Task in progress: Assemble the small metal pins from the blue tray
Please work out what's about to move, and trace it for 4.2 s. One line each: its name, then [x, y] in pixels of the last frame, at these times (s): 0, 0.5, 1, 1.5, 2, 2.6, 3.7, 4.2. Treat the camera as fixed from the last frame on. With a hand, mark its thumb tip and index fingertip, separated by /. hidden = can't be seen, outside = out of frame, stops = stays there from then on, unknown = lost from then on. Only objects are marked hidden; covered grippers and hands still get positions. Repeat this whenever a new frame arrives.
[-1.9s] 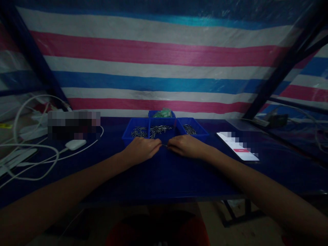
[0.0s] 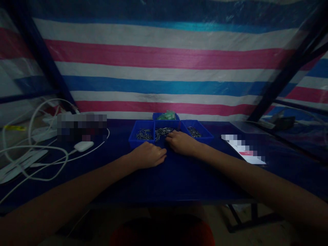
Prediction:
left hand: [164, 156]/[160, 156] [163, 156]/[158, 156] [163, 155]/[159, 155] [164, 152]/[159, 151] [169, 157]/[166, 155] [169, 154]/[165, 153] [169, 154]/[169, 154] [148, 118]/[138, 115]
right hand: [169, 143]/[167, 142] [164, 141]/[162, 143] [168, 144]/[167, 145] [174, 144]/[169, 144] [180, 156]/[178, 157] [178, 155]/[176, 157] [176, 154]/[174, 154] [177, 153]/[178, 156]

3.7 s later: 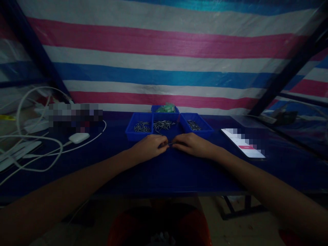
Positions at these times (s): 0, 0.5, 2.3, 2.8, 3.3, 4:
left hand: [167, 147]/[167, 147] [145, 109]/[134, 106] [101, 111]/[98, 113] [171, 149]/[166, 146] [169, 145]/[165, 148] [170, 142]/[169, 142]

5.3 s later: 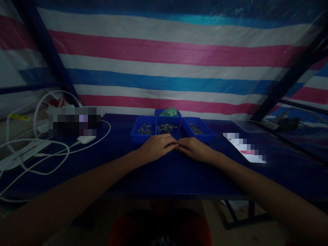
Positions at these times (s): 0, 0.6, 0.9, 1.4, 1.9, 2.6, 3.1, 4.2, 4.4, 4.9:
left hand: [176, 146]/[177, 145] [171, 147]/[170, 147] [171, 147]/[169, 147] [169, 146]/[167, 147] [168, 147]/[167, 147] [171, 145]/[168, 145] stops
right hand: [176, 148]/[176, 151] [178, 148]/[177, 150] [180, 147]/[178, 148] [181, 146]/[179, 147] [181, 149]/[179, 149] [180, 147]/[179, 147] [180, 145]/[178, 144] stops

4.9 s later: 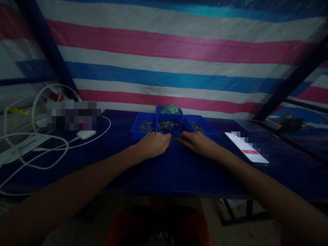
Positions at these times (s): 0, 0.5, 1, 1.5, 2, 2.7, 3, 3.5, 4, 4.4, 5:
right hand: [182, 142]/[180, 141] [182, 142]/[180, 143] [181, 142]/[180, 142] [181, 141]/[180, 142] [181, 141]/[180, 141] [181, 141]/[180, 142] [180, 143]/[180, 145] [181, 142]/[178, 141] [182, 143]/[180, 143] [184, 141]/[181, 141] [192, 127]/[189, 125]

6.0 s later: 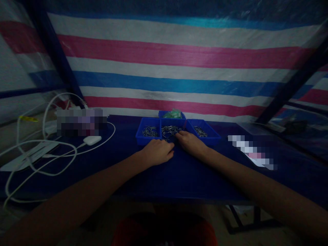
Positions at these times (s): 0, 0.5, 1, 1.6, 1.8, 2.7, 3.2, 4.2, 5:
right hand: [180, 139]/[177, 140] [181, 140]/[176, 140] [180, 148]/[176, 149] [177, 149]/[174, 147] [175, 149]/[172, 144] [174, 150]/[171, 145] [175, 149]/[173, 145] [181, 150]/[179, 150] [181, 149]/[179, 150]

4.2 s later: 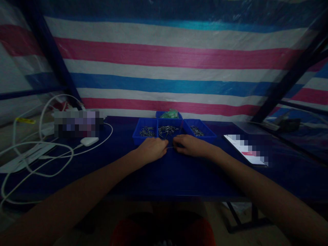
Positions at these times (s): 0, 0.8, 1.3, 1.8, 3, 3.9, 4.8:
left hand: [166, 148]/[163, 147] [166, 148]/[164, 148] [166, 149]/[165, 146] [166, 148]/[164, 148] [172, 147]/[171, 146] [171, 147]/[168, 145] [169, 149]/[166, 149]

